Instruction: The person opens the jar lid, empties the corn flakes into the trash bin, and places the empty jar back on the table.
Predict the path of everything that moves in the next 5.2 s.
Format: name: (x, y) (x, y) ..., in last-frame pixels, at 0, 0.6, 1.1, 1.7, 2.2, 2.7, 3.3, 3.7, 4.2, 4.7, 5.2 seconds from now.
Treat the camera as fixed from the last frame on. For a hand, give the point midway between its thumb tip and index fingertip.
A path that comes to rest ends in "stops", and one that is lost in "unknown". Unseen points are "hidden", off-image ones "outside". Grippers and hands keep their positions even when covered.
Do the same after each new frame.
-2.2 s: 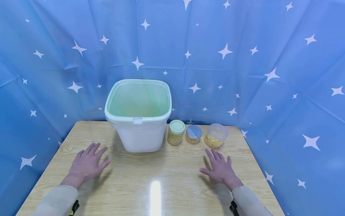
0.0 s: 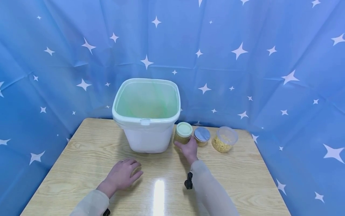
clear glass jar: (183, 136) (187, 149) (186, 160) (175, 172) stops
light green jar lid: (184, 129) (189, 139) (187, 149) (170, 164) (170, 170) (171, 171) (171, 169) (171, 169) (171, 171) (170, 168) (169, 169)
left hand: (146, 169) (147, 168) (154, 164) (175, 164) (176, 170) (176, 174) (177, 171) (177, 171) (176, 172) (177, 168) (178, 169)
right hand: (186, 138) (190, 148) (188, 160) (176, 175) (176, 177) (177, 175) (179, 176) stops

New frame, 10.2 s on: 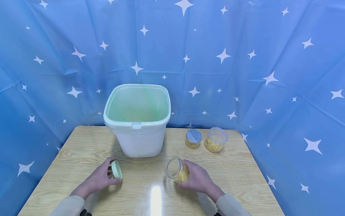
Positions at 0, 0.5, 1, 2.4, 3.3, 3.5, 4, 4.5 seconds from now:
clear glass jar: (177, 170) (178, 170) (178, 169) (180, 164) (186, 144) (187, 138) (191, 124) (190, 109)
left hand: (123, 168) (120, 168) (119, 170) (110, 144) (112, 121) (114, 123) stops
right hand: (183, 174) (183, 174) (184, 174) (185, 169) (192, 147) (193, 144) (197, 130) (197, 116)

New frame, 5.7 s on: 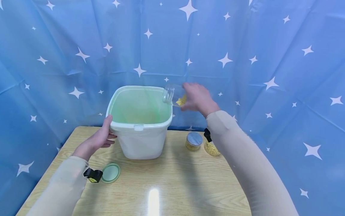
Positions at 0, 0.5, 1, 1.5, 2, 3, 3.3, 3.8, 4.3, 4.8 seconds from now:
clear glass jar: (175, 97) (172, 96) (169, 96) (167, 95) (165, 95) (162, 97) stops
right hand: (186, 98) (183, 95) (180, 94) (177, 92) (177, 89) (174, 89) stops

